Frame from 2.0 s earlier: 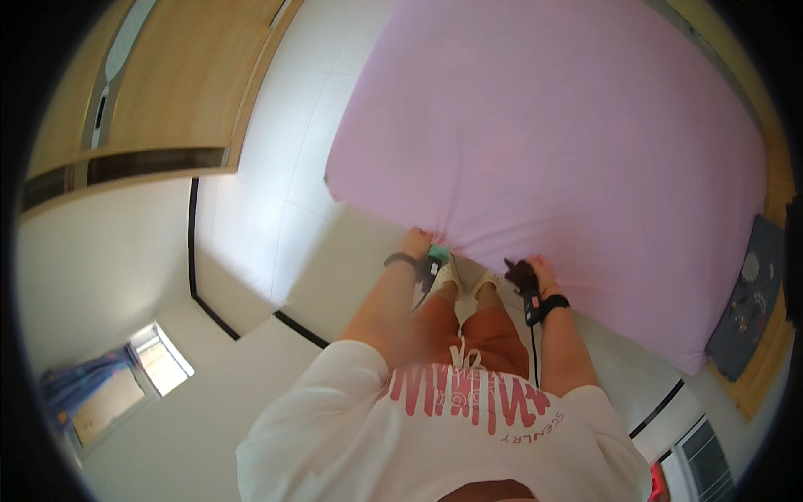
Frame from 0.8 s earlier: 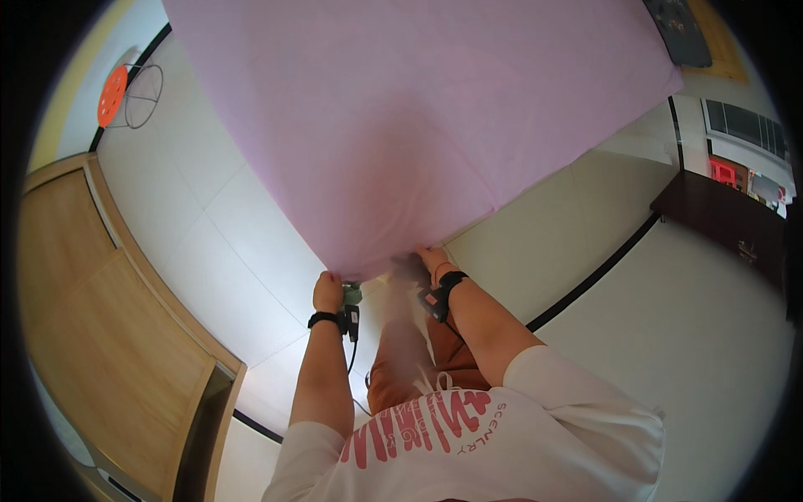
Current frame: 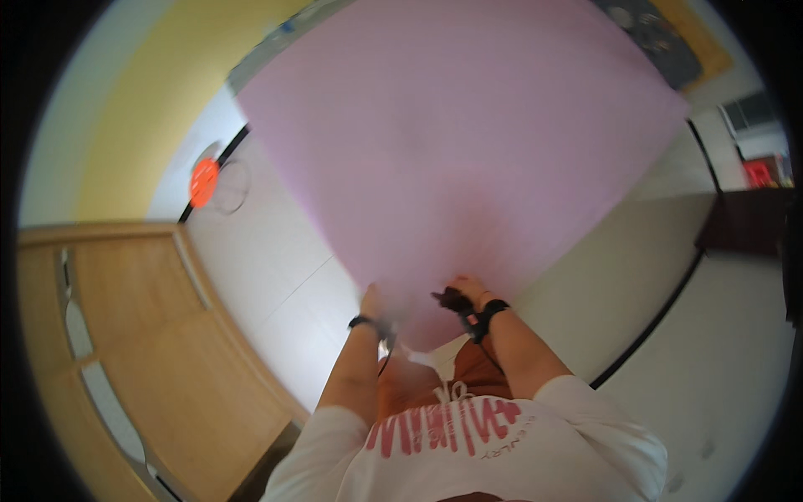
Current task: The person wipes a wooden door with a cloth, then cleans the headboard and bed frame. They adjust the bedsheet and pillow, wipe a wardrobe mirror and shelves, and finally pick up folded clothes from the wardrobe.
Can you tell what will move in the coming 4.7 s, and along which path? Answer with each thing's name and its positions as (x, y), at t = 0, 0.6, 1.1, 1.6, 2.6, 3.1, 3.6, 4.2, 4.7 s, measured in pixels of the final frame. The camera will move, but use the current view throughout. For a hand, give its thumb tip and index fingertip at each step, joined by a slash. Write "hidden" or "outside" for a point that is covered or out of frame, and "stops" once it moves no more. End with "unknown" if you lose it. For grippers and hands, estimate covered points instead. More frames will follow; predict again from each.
pink bedsheet: (445, 151) (476, 173) (498, 172) (510, 167) (477, 163) (440, 145) (450, 139) (457, 128) (463, 129)
green cloth: (400, 297) (409, 270) (397, 274) (397, 294) (370, 220) (327, 189) (320, 184) (301, 176) (321, 159)
dark brown cloth: (453, 300) (451, 342) (466, 326) (473, 323) (401, 258) (359, 203) (350, 206) (358, 226) (361, 218)
left hand: (400, 293)/(380, 281) (405, 245)/(393, 249) (396, 248)/(389, 256) (402, 273)/(394, 272) (371, 197)/(367, 209) (334, 175)/(333, 186) (325, 166)/(320, 174) (305, 160)/(305, 160) (318, 145)/(318, 138)
right hand: (447, 280)/(451, 275) (465, 328)/(457, 333) (474, 317)/(468, 322) (484, 309)/(473, 311) (420, 235)/(408, 251) (374, 195)/(364, 205) (351, 193)/(356, 206) (368, 211)/(365, 219) (364, 201)/(377, 203)

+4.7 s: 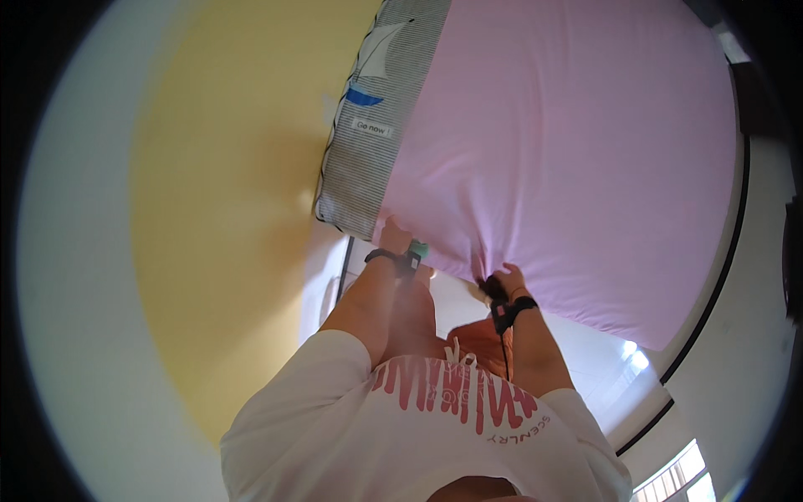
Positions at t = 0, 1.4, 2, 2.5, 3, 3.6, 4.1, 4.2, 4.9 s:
pink bedsheet: (558, 151) (543, 155) outside stops
green cloth: (418, 250) hidden (404, 287) (411, 308) (394, 324) (315, 341) (230, 334) (230, 329) (250, 318)
dark brown cloth: (493, 289) (466, 289) (473, 286) (432, 276) (421, 284) (322, 268) (207, 136) (228, 101) (160, 68)
left hand: (406, 237)/(393, 222) (404, 248)/(400, 239) (414, 270)/(416, 269) (425, 278)/(428, 276) (403, 281)/(408, 276) (296, 314)/(263, 296) (208, 325)/(175, 343) (206, 314)/(171, 332) (228, 287)/(182, 267)
right hand: (489, 272)/(496, 262) (463, 270)/(468, 271) (489, 264)/(479, 271) (444, 282)/(432, 262) (447, 273)/(441, 258) (319, 263)/(320, 246) (200, 186)/(195, 143) (207, 156)/(219, 106) (152, 127)/(150, 45)

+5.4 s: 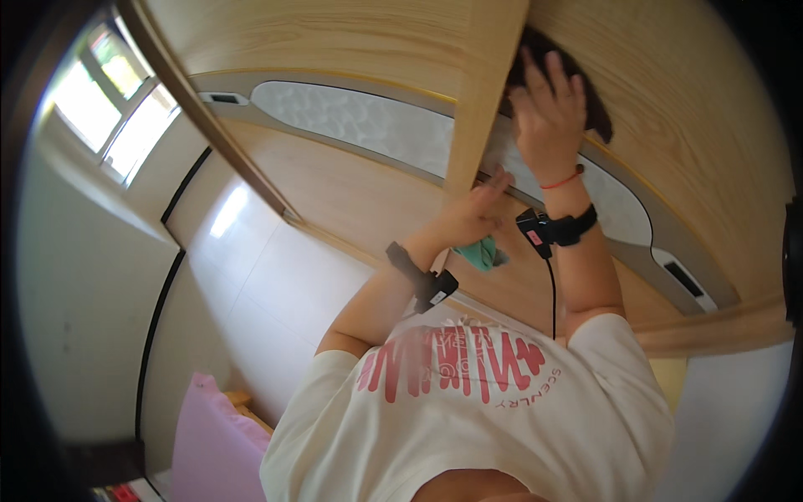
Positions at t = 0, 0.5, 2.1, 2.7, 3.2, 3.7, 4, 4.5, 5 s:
green cloth: (481, 254) (464, 250) (469, 238) (457, 254) (469, 262) (453, 249) (463, 227) (457, 221) (465, 222)
dark brown cloth: (561, 82) (570, 149) (660, 197) (600, 184) (481, 171) (528, 185) (494, 177) (595, 180) (614, 226)
left hand: (497, 226)/(507, 180) (485, 220)/(487, 189) (480, 209)/(478, 191) (466, 222)/(456, 196) (477, 234)/(475, 206) (454, 218)/(457, 197) (452, 202)/(455, 180) (443, 196)/(428, 166) (456, 195)/(451, 161)
right hand: (523, 100)/(523, 99) (579, 171)/(572, 151) (640, 196)/(648, 190) (568, 188)/(575, 176) (479, 187)/(472, 182) (521, 199)/(509, 188) (495, 193)/(486, 182) (599, 197)/(595, 184) (609, 221)/(619, 222)

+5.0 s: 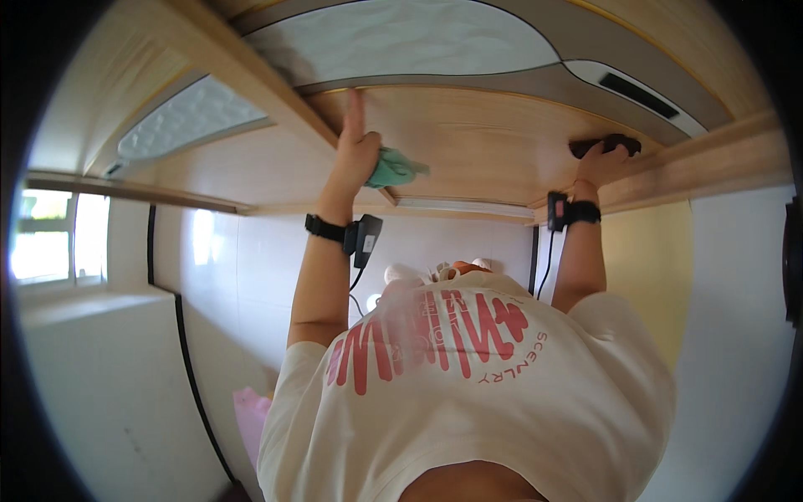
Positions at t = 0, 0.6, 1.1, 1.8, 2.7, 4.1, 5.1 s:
green cloth: (394, 168) (405, 173) (428, 172) (389, 173) (387, 165) (440, 150) (402, 153)
dark brown cloth: (605, 147) (420, 127) (558, 124) (579, 157) (459, 135) (615, 77) (583, 132)
left hand: (373, 134)/(357, 89) (398, 131)/(391, 81) (431, 129)/(405, 108) (385, 136)/(365, 114) (378, 127)/(371, 100) (441, 117)/(423, 107) (397, 117)/(389, 97)
right hand: (598, 140)/(611, 141) (429, 121)/(423, 119) (571, 122)/(578, 120) (582, 147)/(595, 144) (470, 124)/(468, 120) (615, 77)/(628, 71) (585, 127)/(589, 122)

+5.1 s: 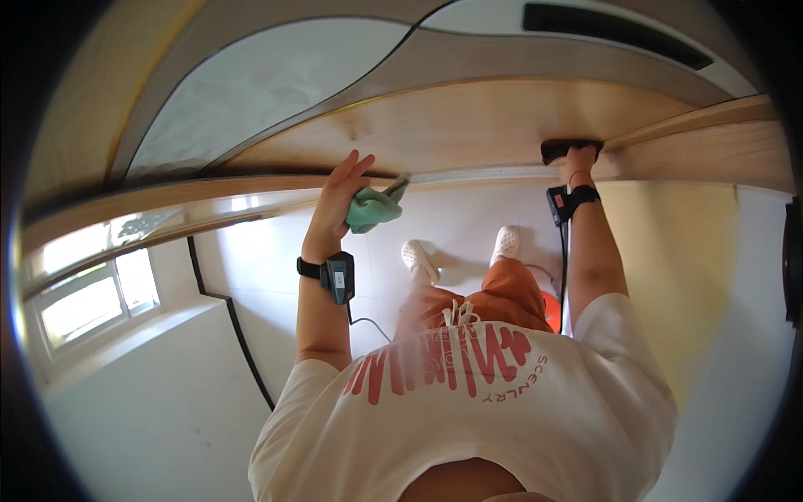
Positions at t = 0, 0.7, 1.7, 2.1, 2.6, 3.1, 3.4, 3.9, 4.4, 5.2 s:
green cloth: (374, 208) (389, 206) (381, 205) (385, 206) (387, 206) (383, 227) (357, 235) (341, 223) (331, 220) (361, 209)
dark brown cloth: (570, 151) (415, 156) (536, 71) (525, 106) (492, 128) (517, 121) (506, 123) (505, 142) (536, 134) (472, 128)
wooden sliding wardrobe door: (383, 56) (383, 56) (383, 56) (383, 56) (383, 56) (383, 56) (383, 56) (383, 56) (356, 104) (269, 126)
left hand: (364, 177)/(359, 152) (380, 176)/(376, 136) (379, 181)/(372, 163) (373, 182)/(372, 163) (373, 177)/(385, 173) (367, 206)/(376, 188) (345, 221)/(349, 196) (328, 208)/(333, 185) (314, 199)/(312, 179) (353, 182)/(357, 159)
right hand: (571, 146)/(576, 139) (426, 149)/(430, 141) (513, 72)/(540, 68) (501, 106)/(523, 108) (502, 128)/(506, 116) (512, 118)/(519, 113) (508, 118)/(513, 113) (514, 143)/(521, 132) (538, 132)/(553, 129) (478, 125)/(493, 114)

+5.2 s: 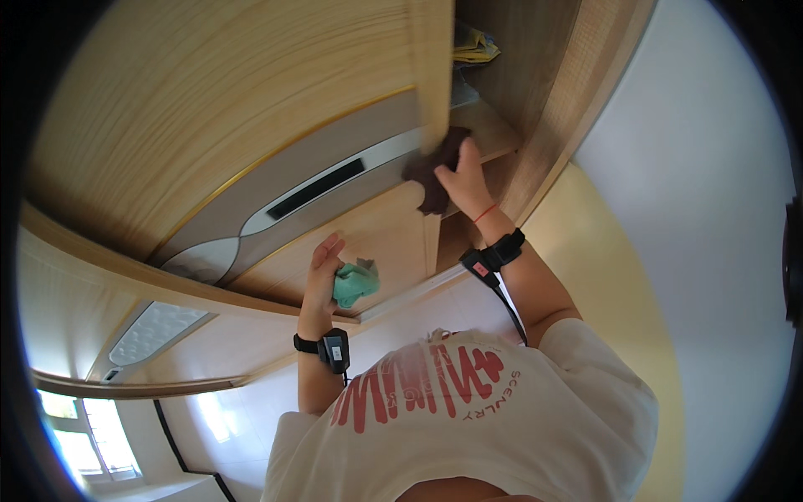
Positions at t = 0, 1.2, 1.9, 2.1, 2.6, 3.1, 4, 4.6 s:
green cloth: (355, 284) (360, 274) (331, 281) (311, 285) (282, 285) (279, 277) (387, 215) (509, 126)
dark brown cloth: (435, 169) (348, 216) (298, 241) (324, 253) (338, 260) (362, 243) (382, 201) (524, 109)
wooden sliding wardrobe door: (245, 236) (233, 199) (217, 217) (205, 222) (196, 240) (169, 225) (175, 220) (175, 220)
left hand: (339, 262)/(337, 236) (346, 239)/(329, 213) (293, 251)/(293, 245) (275, 256)/(267, 244) (246, 259)/(247, 250) (245, 253)/(245, 244) (371, 204)/(369, 183) (472, 67)/(465, 73)
right hand: (440, 164)/(453, 146) (358, 215)/(347, 209) (315, 249)/(307, 243) (331, 249)/(325, 243) (341, 251)/(336, 241) (366, 238)/(358, 227) (378, 229)/(375, 198) (517, 131)/(518, 111)

